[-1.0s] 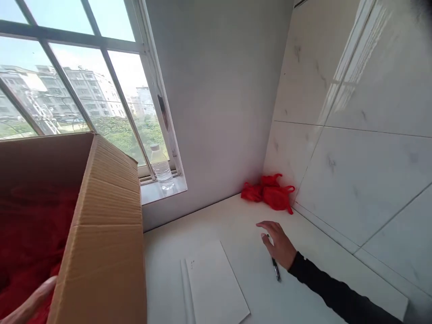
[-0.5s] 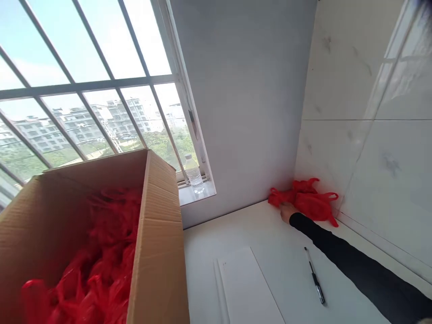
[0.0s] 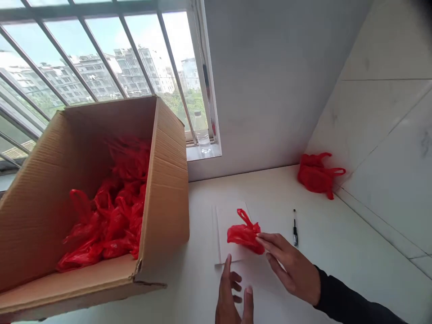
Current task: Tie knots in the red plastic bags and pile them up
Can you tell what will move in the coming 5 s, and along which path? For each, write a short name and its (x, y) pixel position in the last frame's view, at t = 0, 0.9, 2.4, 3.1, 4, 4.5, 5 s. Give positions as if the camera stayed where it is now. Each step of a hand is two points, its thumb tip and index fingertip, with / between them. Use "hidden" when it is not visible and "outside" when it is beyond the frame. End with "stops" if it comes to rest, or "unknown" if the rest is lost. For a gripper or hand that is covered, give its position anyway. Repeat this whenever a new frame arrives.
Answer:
red plastic bag: (246, 236) outside (260, 315) (259, 322) outside outside (260, 321)
left hand: (246, 282)/(231, 258) outside/(250, 310) (229, 304)/(217, 281) outside outside (243, 321)/outside (233, 317)/(231, 309)
right hand: (272, 251)/(256, 236) (303, 309)/(302, 308) (290, 282)/(292, 277) outside outside (273, 301)/(269, 309) (282, 289)/(280, 299)

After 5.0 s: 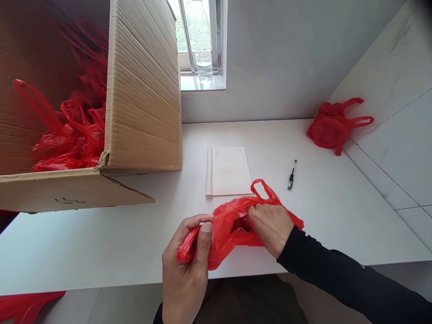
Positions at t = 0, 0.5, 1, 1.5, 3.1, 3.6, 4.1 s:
red plastic bag: (238, 227) (234, 225) (235, 221) (238, 228) hidden (223, 228) (231, 225)
left hand: (209, 226)/(209, 221) (221, 231)/(216, 217) (213, 226)/(213, 212) (215, 234)/(216, 234) unknown
right hand: (262, 217)/(257, 224) (244, 217)/(237, 214) (245, 226)/(230, 217) (260, 236)/(244, 235) unknown

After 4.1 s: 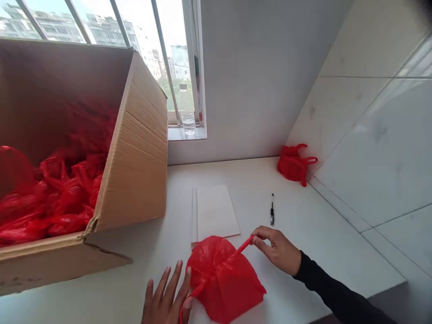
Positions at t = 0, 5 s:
red plastic bag: (293, 168) (266, 192)
right hand: (250, 234)/(249, 244) (279, 174)/(278, 178)

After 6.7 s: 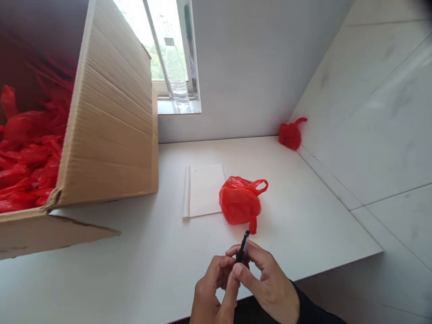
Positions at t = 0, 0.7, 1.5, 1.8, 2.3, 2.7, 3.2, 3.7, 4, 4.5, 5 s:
red plastic bag: (239, 202) (238, 203) (227, 225) (227, 228) (228, 229) (225, 223) (229, 230) (219, 232) (220, 230) (216, 231) (209, 241)
black pen: (242, 248) (277, 193) (271, 199) stops
right hand: (238, 269)/(230, 257) (272, 201)/(270, 192) (261, 215)/(248, 215) (243, 214)/(238, 206) (252, 223)/(247, 205) (267, 208)/(263, 206) (266, 214)/(265, 221) (229, 242)/(235, 252) (242, 223)/(237, 222) (240, 216)/(232, 220) (235, 216)/(227, 216)

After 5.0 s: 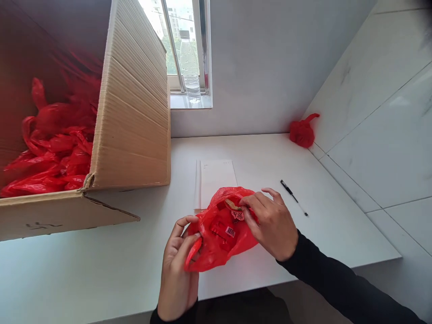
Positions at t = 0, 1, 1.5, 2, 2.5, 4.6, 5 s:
red plastic bag: (225, 229) (222, 231) (223, 232) (227, 229) (228, 227) (222, 270) (215, 277)
left hand: (205, 231)/(198, 223) (202, 229)/(195, 205) (196, 231)/(194, 217) (200, 238)/(190, 219) (184, 233)/(181, 217) (230, 268)/(238, 254) (204, 241)/(219, 223)
right hand: (247, 209)/(239, 209) (262, 219)/(254, 225) (258, 209)/(260, 217) (277, 213)/(266, 210) (297, 195)/(292, 182) unknown

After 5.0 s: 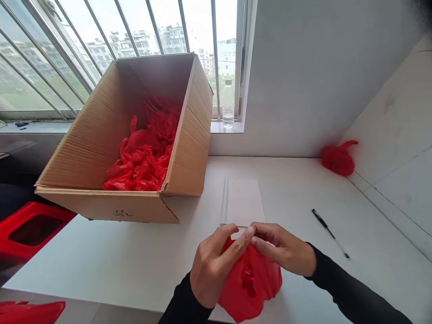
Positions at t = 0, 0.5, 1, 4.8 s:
red plastic bag: (248, 281) (252, 262) (247, 264) hidden
red plastic bag: (337, 159) (337, 159) (337, 159) (331, 138)
left hand: (238, 247)/(253, 233) (227, 259)/(237, 234) (246, 279)/(249, 248) unknown
right hand: (251, 238)/(246, 248) (269, 227)/(266, 233) (263, 250)/(262, 253) (322, 155)/(325, 153)

